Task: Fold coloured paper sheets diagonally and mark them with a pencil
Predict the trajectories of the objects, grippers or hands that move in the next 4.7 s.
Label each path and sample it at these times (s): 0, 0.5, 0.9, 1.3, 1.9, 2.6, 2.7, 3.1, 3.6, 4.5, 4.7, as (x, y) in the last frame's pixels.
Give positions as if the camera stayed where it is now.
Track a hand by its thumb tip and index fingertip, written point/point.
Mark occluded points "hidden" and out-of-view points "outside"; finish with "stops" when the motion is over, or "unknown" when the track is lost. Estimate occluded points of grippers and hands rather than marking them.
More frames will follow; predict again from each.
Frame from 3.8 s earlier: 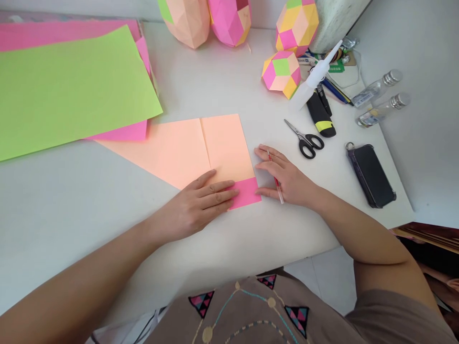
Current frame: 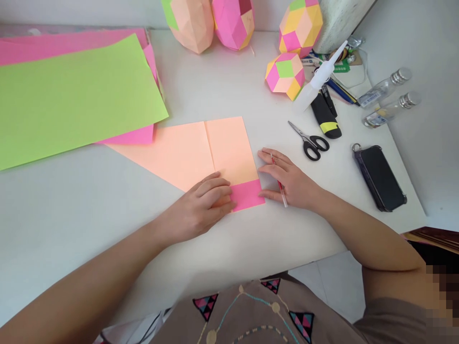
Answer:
thin red pen: (280, 185) (281, 186) (280, 184) (281, 186) (262, 224) (260, 219) stops
left hand: (226, 209)/(238, 209) (227, 209)/(237, 208) (229, 205)/(235, 207) (232, 200)/(232, 207) stops
right hand: (259, 194)/(257, 174) (259, 193)/(257, 174) (260, 193)/(257, 174) (260, 193)/(257, 174) (238, 222)/(238, 230) (240, 214)/(244, 218) stops

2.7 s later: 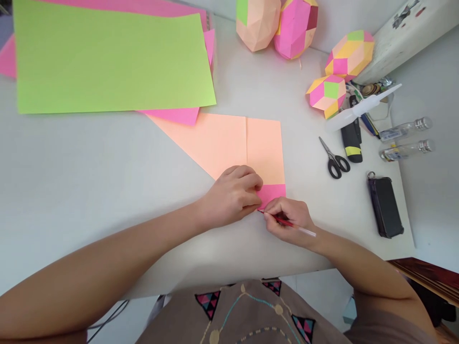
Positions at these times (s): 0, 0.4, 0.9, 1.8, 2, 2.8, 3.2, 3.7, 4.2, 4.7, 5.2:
peach paper sheet: (236, 149) (236, 149) (236, 149) (236, 149) (236, 149) (236, 149) (244, 154) (265, 186) (260, 186) stops
small pink paper rectangle: (270, 196) (270, 196) (270, 196) (270, 196) (270, 196) (270, 196) (276, 194) (303, 177) (302, 176) stops
thin red pen: (288, 224) (287, 223) (288, 223) (287, 222) (287, 223) (316, 186) (293, 200) (315, 183) (312, 186) (307, 185) (308, 185)
left hand: (259, 198)/(256, 207) (260, 198)/(255, 207) (259, 198)/(255, 207) (260, 199)/(256, 208) (260, 198)/(256, 207) (262, 198)/(261, 207) (231, 159)/(235, 150) (251, 200)/(255, 179) (240, 171)/(234, 151) (241, 179)/(231, 153) (241, 181)/(235, 148)
right hand: (268, 214)/(271, 220) (268, 215)/(272, 221) (267, 215)/(272, 221) (267, 214)/(272, 221) (268, 215)/(272, 221) (305, 179)/(302, 183) (282, 195)/(275, 181) (307, 180)/(301, 170) (302, 183)/(297, 175) stops

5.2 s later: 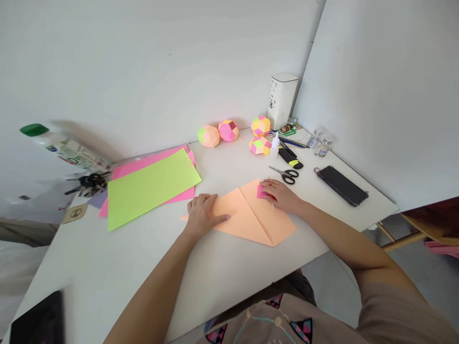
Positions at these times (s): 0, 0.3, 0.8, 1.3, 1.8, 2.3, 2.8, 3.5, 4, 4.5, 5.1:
peach paper sheet: (245, 213) (246, 213) (245, 213) (243, 215) (244, 222) (243, 233) (244, 233) (256, 228) stops
small pink paper rectangle: (263, 192) (262, 192) (251, 199) (256, 211) (258, 214) (255, 208) (254, 209) (219, 207) (215, 213) stops
thin red pen: (271, 195) (270, 194) (260, 205) (261, 210) (261, 209) (263, 204) (264, 209) (231, 196) (227, 203) stops
left hand: (227, 214)/(217, 196) (228, 215)/(218, 203) (231, 217)/(220, 194) (230, 217)/(222, 192) (222, 209)/(230, 209) (187, 307)/(203, 298) (236, 255)/(228, 220) (247, 242)/(230, 209) (237, 243)/(223, 218) (231, 239)/(220, 214) (232, 239)/(220, 217)
right hand: (265, 194)/(260, 195) (266, 194)/(260, 194) (253, 203)/(250, 204) (253, 214)/(246, 214) (252, 215)/(244, 213) (256, 209)/(249, 210) (259, 210)/(252, 214) (228, 204)/(219, 202) (221, 209)/(215, 212) stops

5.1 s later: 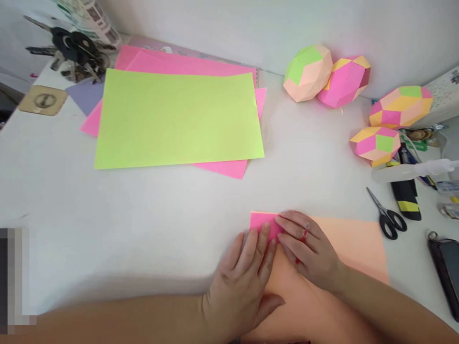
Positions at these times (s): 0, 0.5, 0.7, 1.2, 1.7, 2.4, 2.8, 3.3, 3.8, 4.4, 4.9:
thin red pen: (303, 241) (301, 242) (302, 243) (301, 243) (300, 244) (300, 243) (299, 244) (309, 243) (329, 228) (320, 230) (320, 231)
left hand: (287, 297)/(275, 242) (246, 230)/(253, 234) (245, 228)/(251, 235) (244, 239)/(251, 243) (240, 235)/(252, 239) (244, 231)/(253, 239) (245, 244)/(251, 241) (252, 241)/(256, 239) (261, 245)/(275, 235) stops
right hand: (286, 241)/(277, 240) (284, 239)/(278, 242) (284, 240)/(278, 243) (284, 239)/(277, 242) (284, 240)/(278, 243) (283, 239)/(277, 243) (284, 238)/(278, 242) (289, 234)/(284, 238) (319, 210)/(293, 215) (292, 219)/(301, 225) (292, 218)/(300, 226)

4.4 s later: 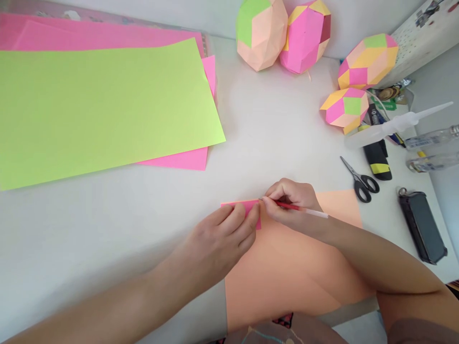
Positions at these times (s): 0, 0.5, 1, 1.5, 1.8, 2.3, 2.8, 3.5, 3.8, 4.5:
small pink paper rectangle: (242, 212) (242, 212) (242, 212) (242, 212) (242, 212) (242, 212) (264, 218) (279, 211) stops
thin red pen: (294, 207) (294, 208) (294, 208) (294, 208) (294, 208) (294, 208) (312, 192) (317, 235) stops
left hand: (238, 236)/(252, 222) (239, 235)/(253, 221) (238, 234)/(254, 219) (239, 234)/(254, 219) (238, 235)/(253, 219) (238, 234)/(252, 220) (292, 286)/(285, 227) (298, 265)/(290, 220) (298, 271)/(288, 219) (298, 274)/(290, 218)
right hand: (265, 201)/(275, 206) (265, 200)/(274, 207) (266, 202)/(273, 208) (265, 201)/(274, 207) (265, 201)/(274, 207) (265, 202)/(276, 207) (280, 181)/(292, 189) (303, 227)/(293, 226) (303, 227)/(293, 224) (303, 225)/(292, 221)

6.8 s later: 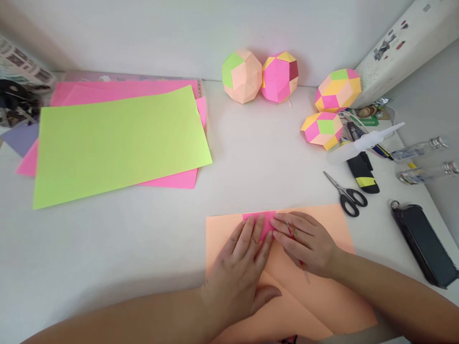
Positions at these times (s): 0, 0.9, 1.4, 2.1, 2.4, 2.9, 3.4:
thin red pen: (297, 248) (298, 248) (309, 209) (308, 219) stops
right hand: (284, 239)/(274, 237) (284, 238)/(274, 238) (294, 195)/(278, 205) (281, 210)/(294, 218) stops

